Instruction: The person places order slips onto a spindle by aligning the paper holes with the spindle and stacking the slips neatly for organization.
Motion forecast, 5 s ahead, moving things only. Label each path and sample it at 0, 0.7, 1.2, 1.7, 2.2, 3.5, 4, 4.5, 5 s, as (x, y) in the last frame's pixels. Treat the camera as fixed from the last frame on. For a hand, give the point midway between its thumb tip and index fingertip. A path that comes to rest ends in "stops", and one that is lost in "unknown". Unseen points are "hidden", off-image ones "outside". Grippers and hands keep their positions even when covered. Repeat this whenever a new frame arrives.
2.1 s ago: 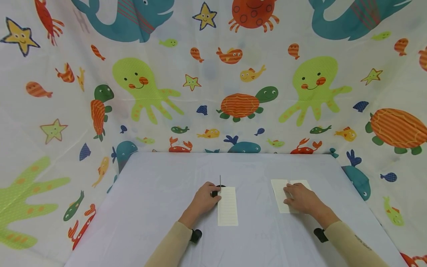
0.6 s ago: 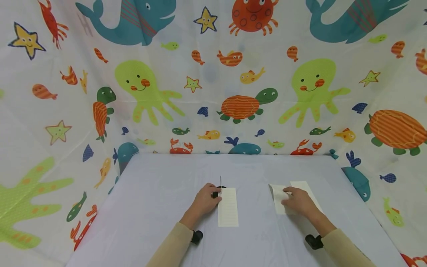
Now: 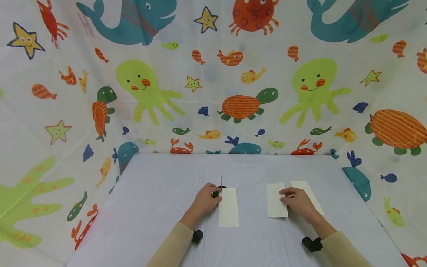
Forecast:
cream paper order slip: (277, 200) (267, 197) (258, 197) (251, 196) (246, 193) (233, 188) (230, 189) stops
left hand: (217, 195) (218, 195) (218, 195) (217, 194) (215, 193) (215, 173) stops
right hand: (278, 198) (268, 195) (259, 195) (252, 193) (247, 189) (235, 185) (231, 186) stops

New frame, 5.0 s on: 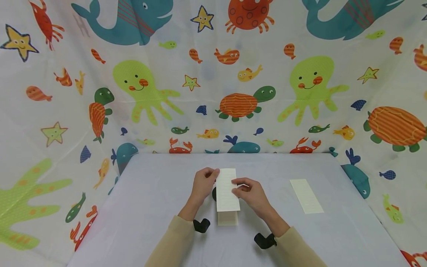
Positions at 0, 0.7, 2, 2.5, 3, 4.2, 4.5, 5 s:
cream paper order slip: (228, 189) (227, 190) (227, 195) (228, 202) (226, 205) stops
left hand: (215, 172) (215, 173) (215, 180) (214, 187) (215, 190) (214, 193) (217, 196) (217, 196)
right hand: (229, 187) (228, 188) (229, 193) (228, 201) (228, 205) (229, 207) (229, 207) (233, 208)

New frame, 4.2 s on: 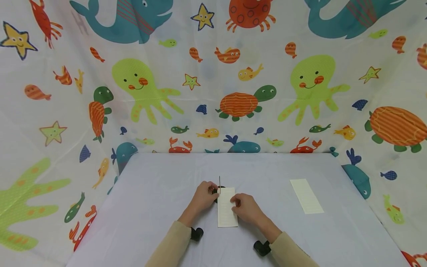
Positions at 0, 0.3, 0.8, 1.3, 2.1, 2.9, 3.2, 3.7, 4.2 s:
right hand: (229, 207) (229, 207) (233, 208) (244, 207) (265, 198) (284, 193) (291, 191) (299, 192) (302, 196)

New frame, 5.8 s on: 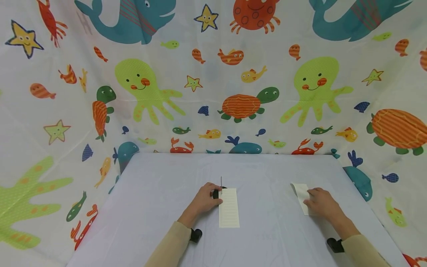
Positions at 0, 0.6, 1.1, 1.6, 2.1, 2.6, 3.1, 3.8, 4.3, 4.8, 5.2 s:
cream paper order slip: (304, 199) (304, 198) (303, 196) (297, 196) (284, 195) (274, 195) (264, 194) (253, 190) (246, 188) (238, 188) (233, 187)
left hand: (218, 197) (218, 197) (218, 197) (219, 197) (218, 197) (218, 196) (217, 196) (214, 190) (211, 182) (214, 173) (216, 170)
right hand: (304, 198) (306, 195) (306, 192) (297, 193) (284, 193) (273, 192) (264, 193) (252, 189) (244, 187) (236, 187) (232, 186)

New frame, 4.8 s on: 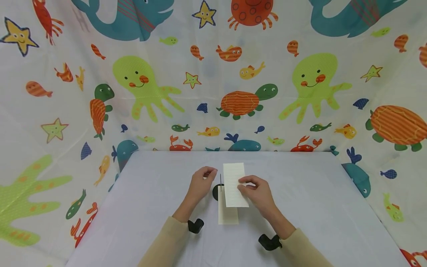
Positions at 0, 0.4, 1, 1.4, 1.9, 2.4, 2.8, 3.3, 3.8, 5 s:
cream paper order slip: (236, 185) (231, 185) (227, 187) (227, 187) (227, 187) (227, 187) (227, 187) (227, 187) (227, 186) (227, 198)
left hand: (213, 171) (214, 168) (215, 169) (215, 169) (215, 169) (215, 169) (215, 169) (216, 170) (215, 171) (214, 182)
right hand: (235, 184) (231, 184) (227, 186) (227, 187) (227, 186) (227, 186) (227, 186) (227, 188) (226, 188) (228, 202)

